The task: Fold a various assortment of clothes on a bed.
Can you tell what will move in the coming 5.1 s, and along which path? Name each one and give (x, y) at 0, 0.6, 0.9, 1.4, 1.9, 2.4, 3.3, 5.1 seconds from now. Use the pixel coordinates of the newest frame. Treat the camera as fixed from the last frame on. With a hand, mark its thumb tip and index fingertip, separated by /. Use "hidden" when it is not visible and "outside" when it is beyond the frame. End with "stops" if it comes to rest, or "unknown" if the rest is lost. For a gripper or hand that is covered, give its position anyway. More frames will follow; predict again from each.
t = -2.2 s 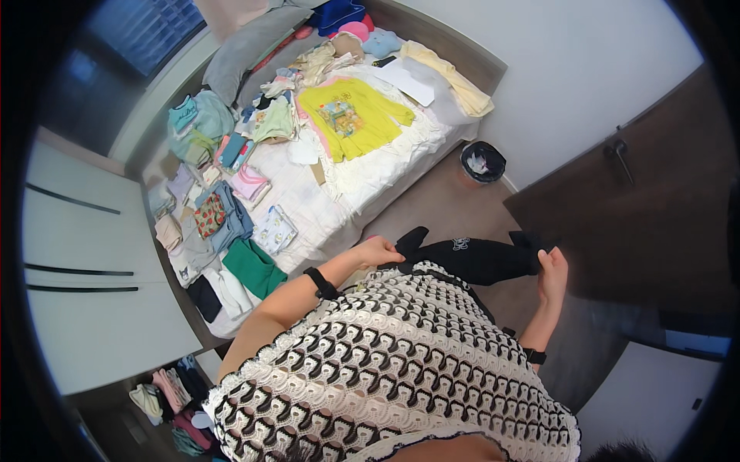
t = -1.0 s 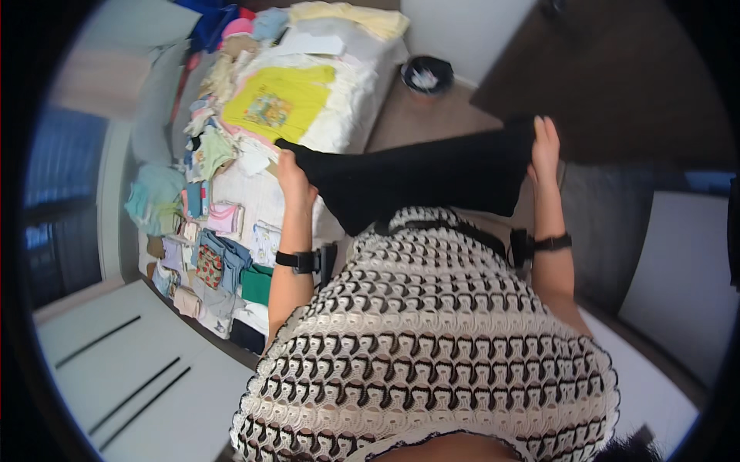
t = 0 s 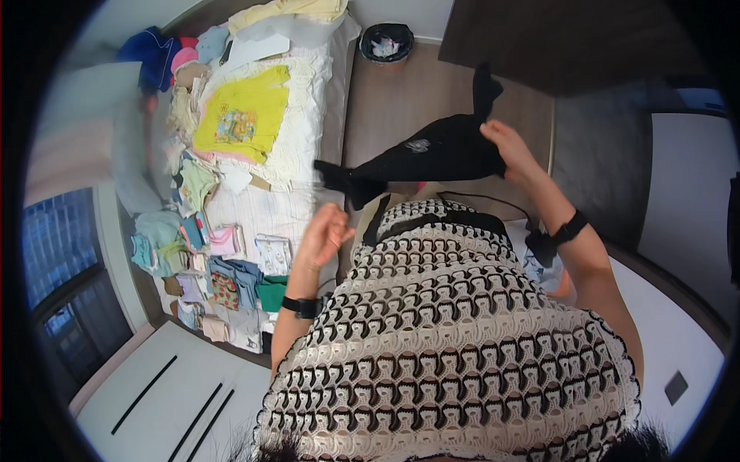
black cartoon-print T-shirt: (437, 154) (532, 158) (531, 172) (446, 158) (430, 191) (426, 174) (428, 179) (435, 188)
left hand: (329, 208)/(336, 209) (377, 170)/(385, 174) (401, 152)/(413, 155) (339, 150)/(351, 148) (323, 193)/(333, 193) (352, 220)/(361, 214) (331, 186)/(339, 186) (365, 225)/(371, 217)
right hand: (481, 129)/(478, 133) (559, 124)/(545, 119) (628, 170)/(610, 151) (566, 148)/(553, 147) (527, 172)/(522, 170) (510, 207)/(505, 204) (520, 158)/(517, 159) (499, 197)/(504, 198)

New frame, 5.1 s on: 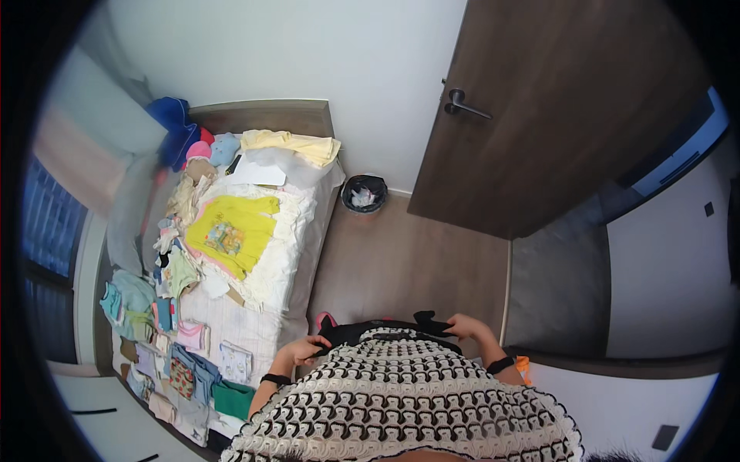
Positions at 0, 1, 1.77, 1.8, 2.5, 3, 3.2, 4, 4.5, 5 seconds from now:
black cartoon-print T-shirt: (387, 326) (391, 323) (391, 326) (391, 325) (387, 321) (386, 321) (387, 321) (353, 322) (287, 308) (186, 326)
left hand: (324, 351)/(329, 346) (322, 341)/(327, 334) (325, 343)/(329, 336) (325, 342)/(329, 336) (324, 339)/(329, 332) (323, 340)/(327, 333) (323, 339)/(327, 333) (304, 357)/(303, 346) (239, 345)/(237, 337) (206, 401)/(200, 396)
right hand: (444, 333)/(449, 334) (451, 318)/(453, 320) (451, 317)/(452, 320) (451, 317)/(453, 320) (444, 317)/(447, 320) (441, 320)/(443, 322) (442, 318)/(443, 320) (440, 269)/(442, 273) (347, 212)/(351, 216) (171, 247)/(177, 247)

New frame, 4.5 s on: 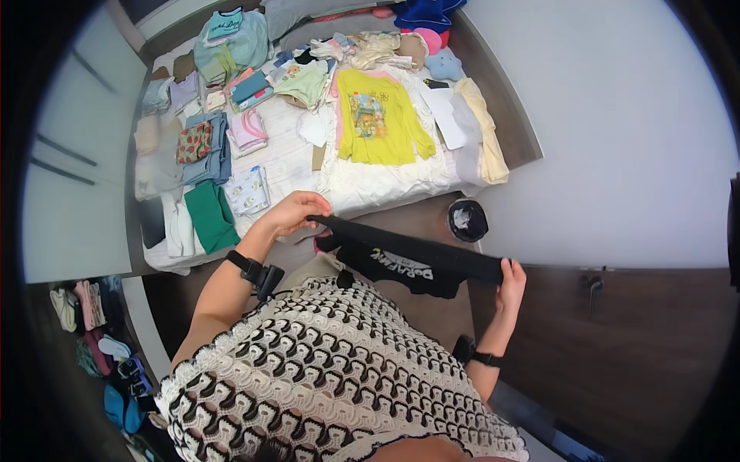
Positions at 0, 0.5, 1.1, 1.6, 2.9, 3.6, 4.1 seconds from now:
black cartoon-print T-shirt: (407, 256) (303, 145) (357, 158) (364, 163) (363, 171) (362, 159) (362, 164)
left hand: (320, 215)/(328, 210) (220, 208)/(222, 199) (394, 220)/(391, 215) (338, 187)/(335, 174) (323, 206)/(317, 200) (314, 188)/(313, 189) (312, 196)/(313, 196)
right hand: (506, 260)/(503, 264) (386, 90)/(387, 95) (397, 111)/(398, 110) (420, 187)/(425, 187) (425, 201)/(421, 198) (417, 183)/(420, 183) (417, 191)/(418, 192)

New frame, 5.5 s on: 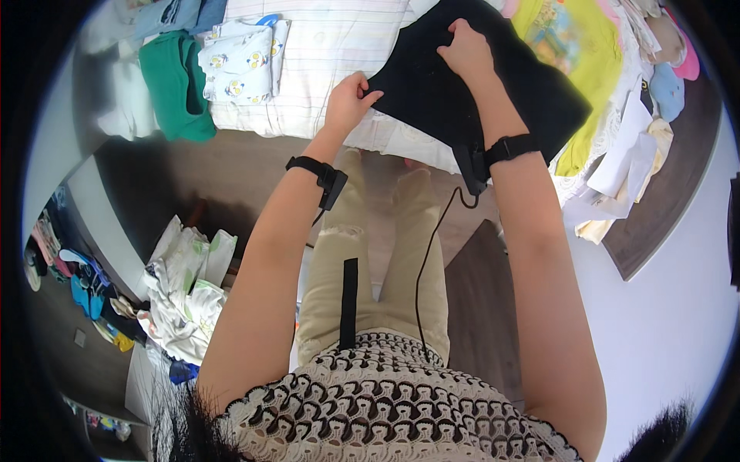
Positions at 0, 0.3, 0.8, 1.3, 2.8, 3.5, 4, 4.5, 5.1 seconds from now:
black cartoon-print T-shirt: (474, 98) (461, 86) (478, 81) (488, 93) (481, 94) (493, 96) (516, 102) (506, 122) (476, 113)
left hand: (380, 94)/(363, 91) (381, 90)/(360, 90) (411, 91)/(432, 107) (400, 103)/(406, 101) (368, 106)/(369, 105) (451, 77)/(458, 52) outside (407, 138)/(419, 132) (420, 36)/(417, 40)
right hand: (445, 46)/(453, 32) (469, 50)/(471, 51) (476, 137)/(472, 115) (481, 117)/(488, 119) (459, 138)/(465, 143) (569, 103)/(580, 89) (581, 124)/(585, 122) (547, 170)/(555, 163) (553, 137)/(560, 138)

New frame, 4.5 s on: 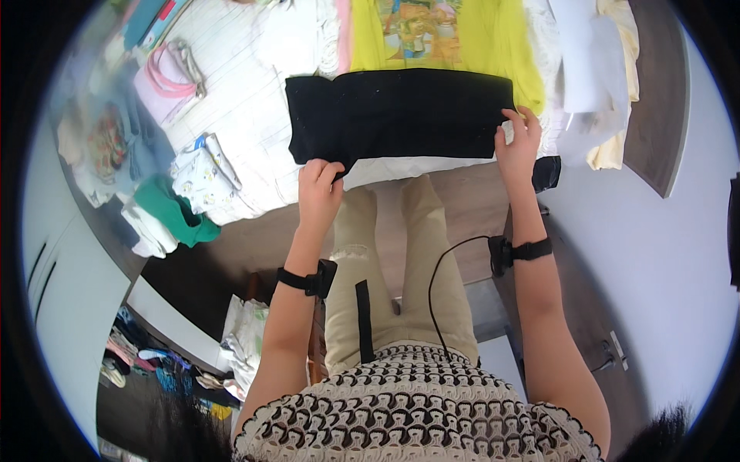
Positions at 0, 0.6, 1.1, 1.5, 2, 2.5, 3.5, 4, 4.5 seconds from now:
black cartoon-print T-shirt: (402, 115) (403, 112) (393, 108) (393, 112) (397, 113) (406, 115) (386, 114) (352, 116) (349, 117)
left hand: (338, 178)/(341, 169) (311, 82)/(313, 85) (305, 83)/(308, 86) (318, 77)/(325, 83) (332, 89)/(337, 77) (401, 120)/(402, 86) (470, 132)/(464, 104) (375, 116)/(377, 104) (314, 121)/(317, 114)
right hand: (501, 127)/(504, 115) (504, 85)/(513, 80) (373, 149)/(359, 141) (411, 122)/(417, 118) (399, 95)/(416, 98) (421, 97)/(426, 96) (479, 124)/(493, 109) (438, 116)/(440, 101) (418, 118)/(421, 108)

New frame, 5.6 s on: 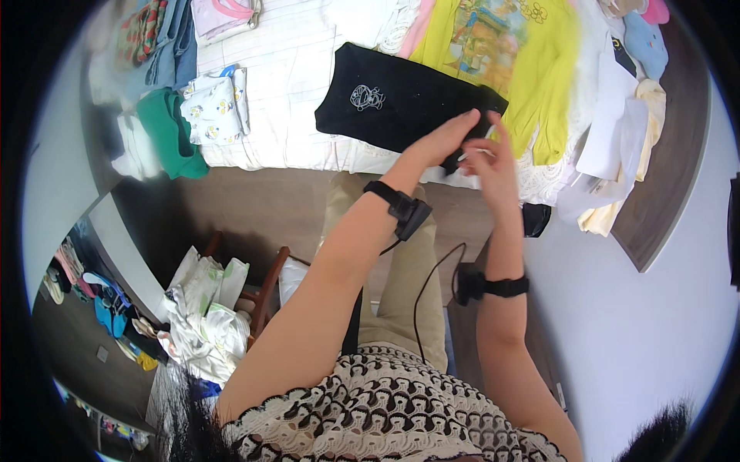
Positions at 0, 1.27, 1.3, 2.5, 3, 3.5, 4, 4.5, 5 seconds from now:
black cartoon-print T-shirt: (410, 102) (397, 101) (396, 100) (399, 108) (390, 102) (404, 105) (442, 119) (443, 120) (412, 107)
left hand: (477, 118)/(482, 115) (415, 113)/(414, 112) (409, 111)/(410, 110) (375, 102)/(369, 106) (351, 75)/(346, 76) (371, 83)/(357, 78) (520, 203)/(533, 168) (472, 125)/(471, 102) (450, 125)/(448, 113)
right hand: (467, 154)/(485, 121) (471, 101)/(467, 85) (471, 102)/(468, 85) (458, 103)/(466, 86) (448, 93)/(454, 92) (457, 103)/(463, 103) (569, 161)/(535, 141) (522, 166)/(531, 149) (445, 159)/(459, 127)

